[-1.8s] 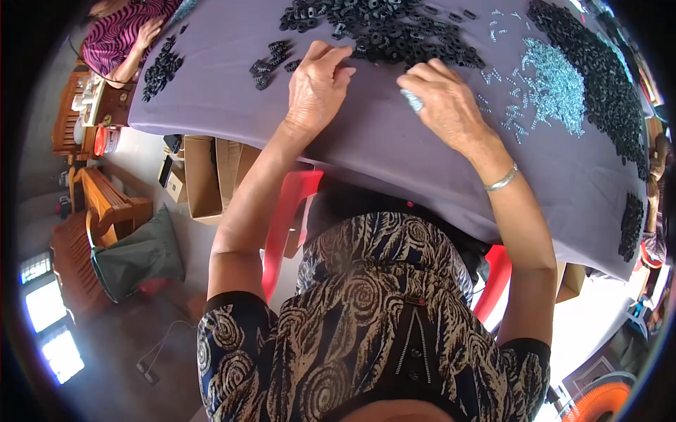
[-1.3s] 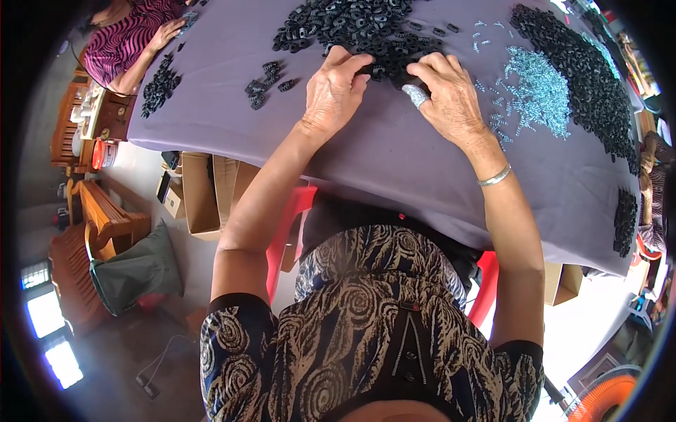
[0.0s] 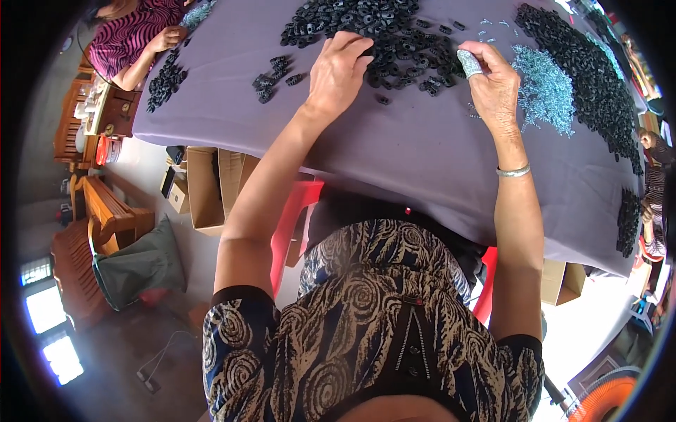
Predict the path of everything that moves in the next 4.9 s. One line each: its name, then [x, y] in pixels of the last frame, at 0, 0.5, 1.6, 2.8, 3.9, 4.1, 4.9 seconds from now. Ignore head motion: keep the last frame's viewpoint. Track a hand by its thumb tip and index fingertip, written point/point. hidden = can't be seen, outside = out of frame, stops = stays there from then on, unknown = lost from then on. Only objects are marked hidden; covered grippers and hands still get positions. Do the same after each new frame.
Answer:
small black plastic piece: hidden [382, 61] [421, 117] [419, 103] [345, 55] [357, 61] [401, 88]
left hand: [365, 57]/[368, 44] [382, 70]/[376, 44] [422, 127]/[431, 114] [420, 112]/[420, 98] [345, 62]/[344, 53] [341, 61]/[339, 55] [398, 92]/[400, 81]
right hand: [467, 61]/[465, 47] [455, 63]/[453, 47] [484, 105]/[480, 98] [431, 96]/[423, 86] [475, 67]/[469, 56] [448, 85]/[440, 71] [429, 101]/[434, 92]

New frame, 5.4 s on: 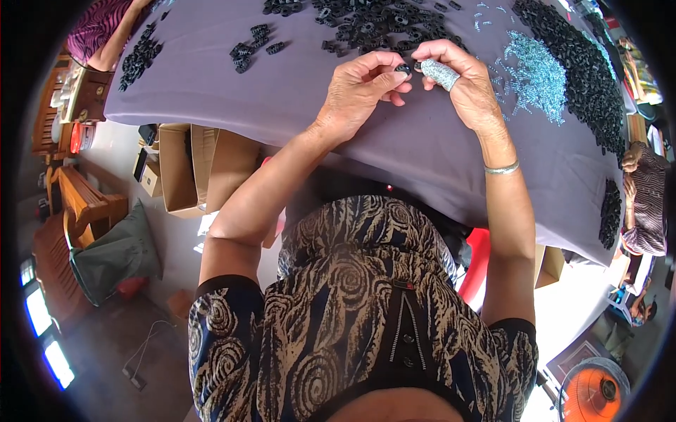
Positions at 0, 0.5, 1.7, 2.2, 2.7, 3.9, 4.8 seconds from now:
small black plastic piece: [402, 70] [407, 74] [409, 82] [415, 69] [420, 76] hidden hidden
small bunch of black plastic pieces: [252, 46] [252, 46] [252, 46] [252, 46] [252, 46] [263, 36] [232, 61]
left hand: [399, 74]/[403, 62] [405, 81]/[409, 70] [411, 88]/[414, 78] [413, 76]/[417, 64] [419, 86]/[419, 69] [275, 35]/[263, 27] [245, 55]/[239, 49]
right hand: [424, 65]/[418, 58] [421, 70]/[416, 65] [427, 81]/[423, 73] [429, 68]/[420, 56] [433, 56]/[430, 92] [504, 39]/[494, 80] [495, 41]/[496, 76]

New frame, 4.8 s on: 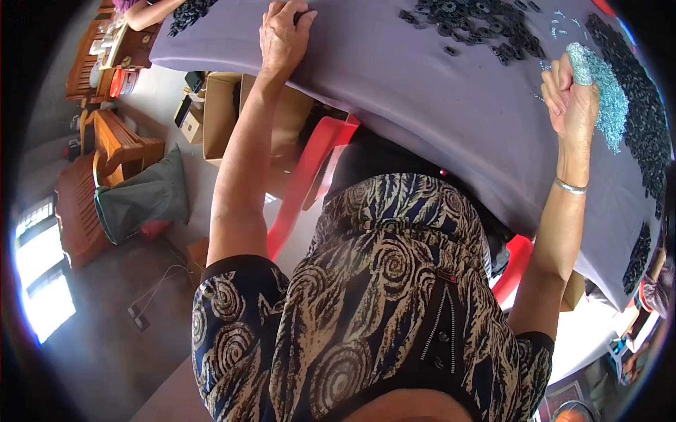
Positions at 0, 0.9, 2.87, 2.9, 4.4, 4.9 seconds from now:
small black plastic piece: hidden hidden [509, 50] [505, 52] [475, 63] [481, 68]
left hand: [312, 13]/[306, 6] [360, 45]/[359, 32] [470, 50]/[463, 49] [474, 56]/[469, 44] [473, 70]/[480, 60] [478, 76]/[482, 62]
right hand: [573, 52]/[569, 86] [567, 51]/[557, 65] [510, 57]/[511, 45] [506, 58]/[509, 46] [533, 100]/[538, 96] [497, 60]/[492, 53]

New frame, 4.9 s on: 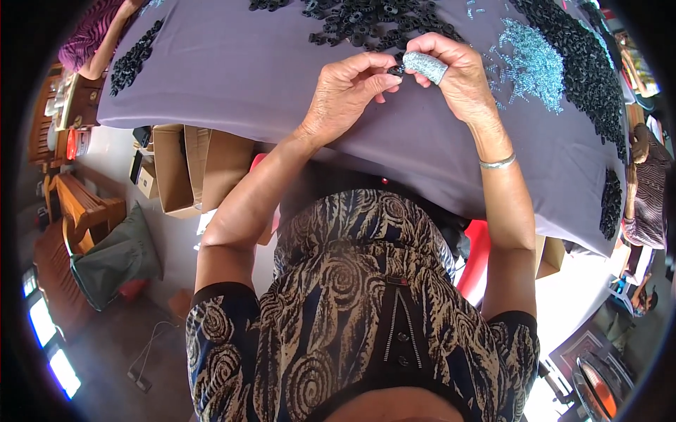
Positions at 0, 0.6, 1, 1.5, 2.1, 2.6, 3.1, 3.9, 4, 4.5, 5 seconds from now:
small black plastic piece: [396, 71] [390, 69] [394, 76] [392, 71] [396, 63] [395, 69] [395, 72] [366, 55] [372, 57] stops
left hand: [394, 79]/[397, 63] [389, 78]/[394, 67] [395, 83]/[399, 72] [393, 78]/[395, 68] [392, 70]/[393, 61] [396, 76]/[397, 66] [393, 80]/[395, 68] [372, 63]/[369, 53] [374, 65]/[372, 55] stops
right hand: [411, 58]/[405, 52] [398, 67]/[403, 60] [405, 68]/[409, 66] [405, 67]/[409, 61] [422, 61]/[416, 45] [432, 54]/[422, 47] [442, 39]/[432, 33] [442, 43]/[434, 38] [443, 48]/[434, 40] [439, 45]/[430, 42] [438, 48]/[429, 46]

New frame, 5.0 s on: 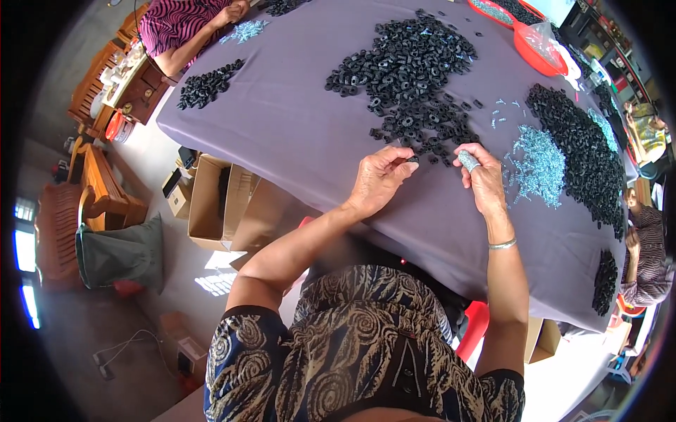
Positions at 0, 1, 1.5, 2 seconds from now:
right hand: [463, 155]/[456, 152] [462, 157]/[456, 155] [486, 151]/[480, 138] [477, 150]/[481, 133]

